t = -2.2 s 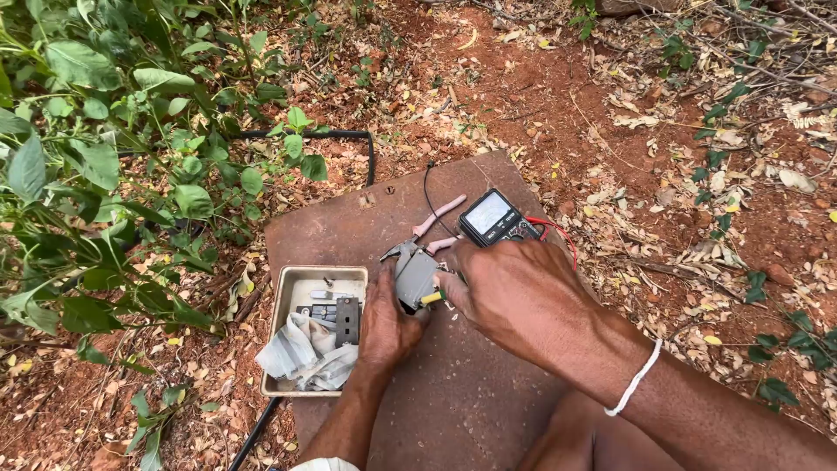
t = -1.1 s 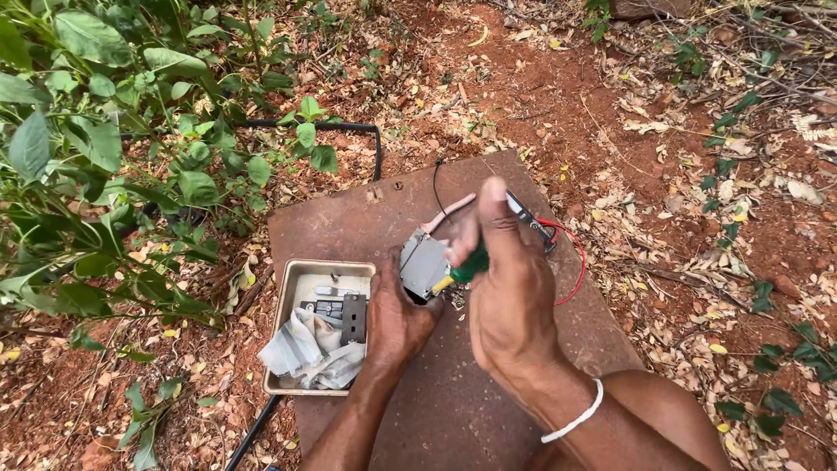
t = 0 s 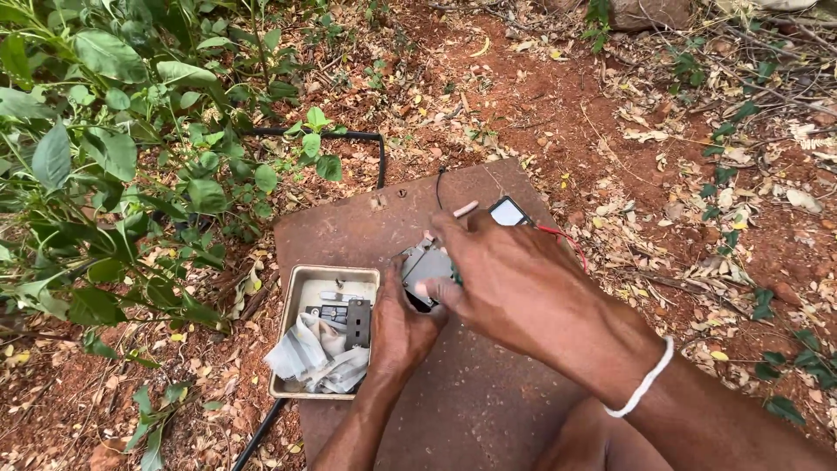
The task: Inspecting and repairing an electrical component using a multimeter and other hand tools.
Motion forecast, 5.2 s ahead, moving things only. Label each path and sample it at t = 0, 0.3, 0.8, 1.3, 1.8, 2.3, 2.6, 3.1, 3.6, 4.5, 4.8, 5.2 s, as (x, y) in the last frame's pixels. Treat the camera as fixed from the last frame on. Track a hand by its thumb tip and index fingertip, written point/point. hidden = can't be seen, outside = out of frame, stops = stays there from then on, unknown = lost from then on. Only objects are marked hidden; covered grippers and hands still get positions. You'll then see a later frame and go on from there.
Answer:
green-handled screwdriver with yellow shaft: (455, 275) (457, 252) (466, 247) (476, 268) (473, 266) (472, 274) (465, 278) (444, 289) (450, 283) (453, 273) (454, 270) (456, 278)
right hand: (440, 254)/(449, 241) (475, 227)/(505, 248) (487, 246)/(511, 256) (478, 250)/(494, 250) (475, 261)/(494, 254) (482, 279)/(489, 259) (468, 267)/(502, 262) (457, 286)/(437, 249) (445, 290)/(466, 235) (475, 268)/(491, 255) (466, 275)/(465, 245) (463, 269)/(498, 257)

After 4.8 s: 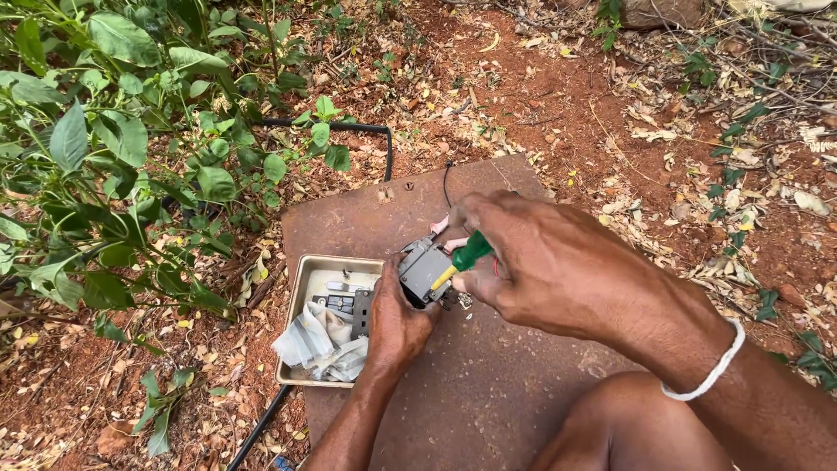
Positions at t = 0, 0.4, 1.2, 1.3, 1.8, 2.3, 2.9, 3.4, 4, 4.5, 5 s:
green-handled screwdriver with yellow shaft: (462, 260) (462, 270) (465, 264) (467, 269) (458, 270) (455, 267) (468, 253) (452, 260) (454, 244) (510, 215) (454, 304)
gray metal base plate: (425, 270) (423, 270) (427, 270) (427, 268) (428, 266) (427, 265) (425, 265) (424, 267) (424, 268) (421, 270) (441, 281)
left hand: (438, 305)/(399, 253) (440, 305)/(395, 252) (438, 305)/(398, 250) (438, 304)/(398, 251) (438, 302)/(400, 248) (439, 301)/(399, 248) (438, 302)/(396, 249) (440, 306)/(397, 251) (438, 304)/(394, 250) (429, 303)/(395, 249) (441, 314)/(421, 253)
right hand: (474, 265)/(474, 236) (470, 260)/(505, 250) (473, 255)/(504, 246) (468, 254)/(481, 233) (459, 250)/(476, 226) (466, 239)/(480, 229) (444, 267)/(442, 193) (467, 254)/(474, 233) (460, 249)/(456, 214) (542, 211)/(540, 217) (485, 280)/(475, 274)

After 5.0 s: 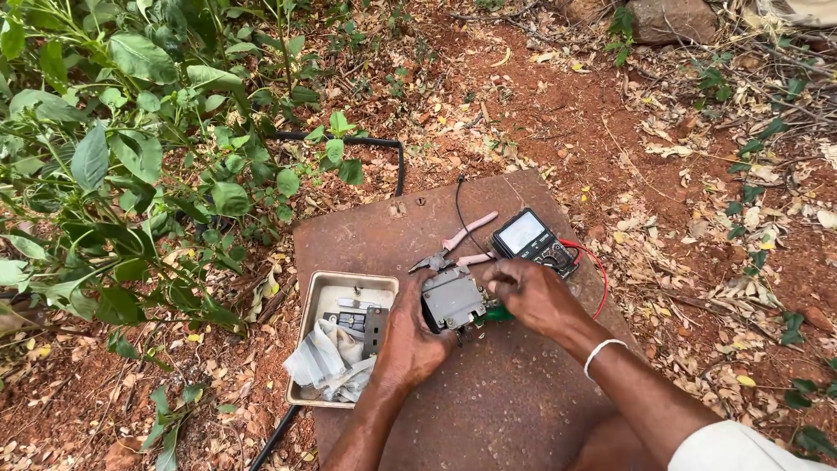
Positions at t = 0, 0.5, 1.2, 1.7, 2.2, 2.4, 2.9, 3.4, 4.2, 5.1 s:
black electrical contactor body: (434, 311) (448, 320) (447, 320) (449, 304) (450, 303) (450, 303) (450, 304) (435, 298) (438, 306) (436, 305)
gray metal base plate: (452, 298) (463, 306) (461, 309) (464, 309) (466, 312) (464, 311) (463, 312) (449, 303) stops
left hand: (453, 331)/(433, 270) (453, 339)/(453, 268) (454, 342)/(453, 274) (449, 345)/(456, 278) (441, 344)/(460, 279) (439, 350)/(458, 281) (442, 346)/(457, 280) (433, 339)/(440, 272) (445, 338)/(439, 271) (439, 347)/(442, 282)
right hand: (496, 296)/(486, 290) (474, 281)/(487, 288) (473, 287)/(480, 296) (475, 290)/(480, 296) (475, 293)/(478, 296) (477, 290)/(480, 301) (476, 292)/(476, 299) (474, 330)/(470, 322) (470, 295)/(471, 294) (469, 302)/(474, 315)

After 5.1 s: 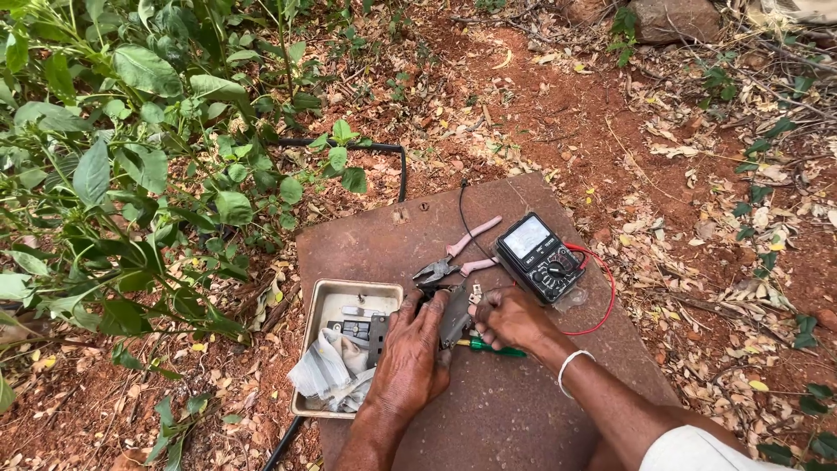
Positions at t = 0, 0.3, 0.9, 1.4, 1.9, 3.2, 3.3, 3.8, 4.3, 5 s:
black electrical contactor body: (438, 313) (437, 309) (439, 312) (442, 312) (456, 314) (438, 296) (437, 291) (435, 289) stops
gray metal base plate: (455, 315) (453, 319) (456, 318) (458, 319) (466, 329) (458, 309) (457, 306) (455, 306) (454, 301) (454, 294)
left hand: (442, 356)/(443, 290) (440, 359)/(443, 295) (444, 356)/(445, 289) (447, 358)/(441, 287) (460, 359)/(425, 293) (461, 315)/(410, 275) (460, 314)/(397, 276) (457, 312)/(405, 266) (453, 310)/(410, 263) (450, 318)/(413, 272)
right hand: (472, 308)/(477, 321) (473, 317)/(472, 321) (477, 319)/(478, 324) (476, 318)/(479, 328) (482, 327)/(483, 335) (482, 302)/(476, 313) (481, 293)/(476, 309) (477, 294)/(469, 307) (475, 286)/(467, 301) (473, 323)/(475, 326)

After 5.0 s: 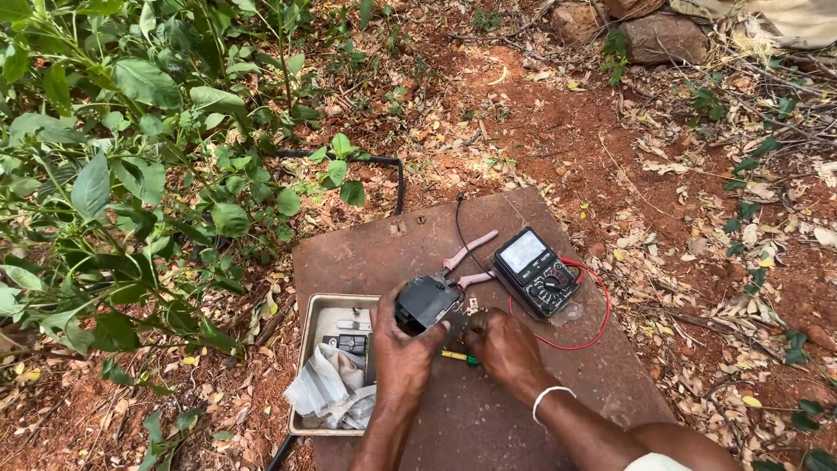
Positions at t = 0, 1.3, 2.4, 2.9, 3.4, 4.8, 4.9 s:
left hand: (445, 331)/(410, 285) (464, 330)/(407, 274) (447, 321)/(406, 269) (447, 319)/(405, 270) (450, 322)/(404, 270) (440, 326)/(383, 290) (440, 327)/(392, 289)
right hand: (468, 337)/(470, 340) (476, 293)/(463, 285) (476, 296)/(467, 308) (475, 290)/(466, 306) (476, 292)/(466, 308) (478, 315)/(472, 327) (477, 335)/(480, 346)

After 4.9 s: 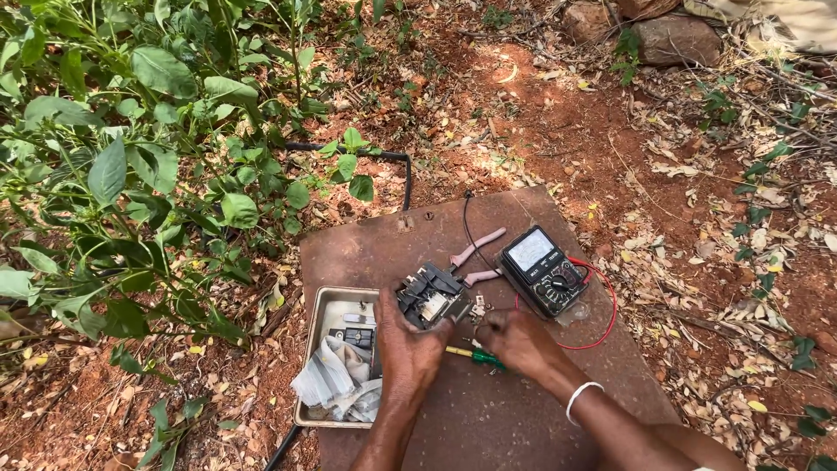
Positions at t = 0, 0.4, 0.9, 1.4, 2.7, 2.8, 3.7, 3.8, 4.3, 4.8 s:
black electrical contactor body: (429, 296) (440, 297) (444, 300) (438, 295) (425, 290) (429, 290) (432, 299) (434, 306) (445, 313) (442, 307)
gray metal base plate: (456, 307) (469, 313) (467, 316) (459, 309) (451, 302) (455, 302) (454, 320) (472, 314) (492, 329) hidden
left hand: (449, 323)/(401, 283) (463, 324)/(414, 291) (472, 324)/(439, 282) (462, 316)/(413, 270) (448, 314)/(396, 269) (453, 316)/(399, 270) (427, 288)/(407, 285) (417, 290)/(410, 283) (414, 286)/(430, 287) (413, 283)/(426, 280)
right hand: (485, 332)/(487, 343) (494, 319)/(490, 308) (476, 288)/(465, 296) (484, 297)/(480, 327) (477, 331)/(482, 335) (478, 339)/(482, 338) (440, 350)/(470, 261) (463, 348)/(476, 260) (493, 355)/(509, 293) (432, 346)/(456, 273)

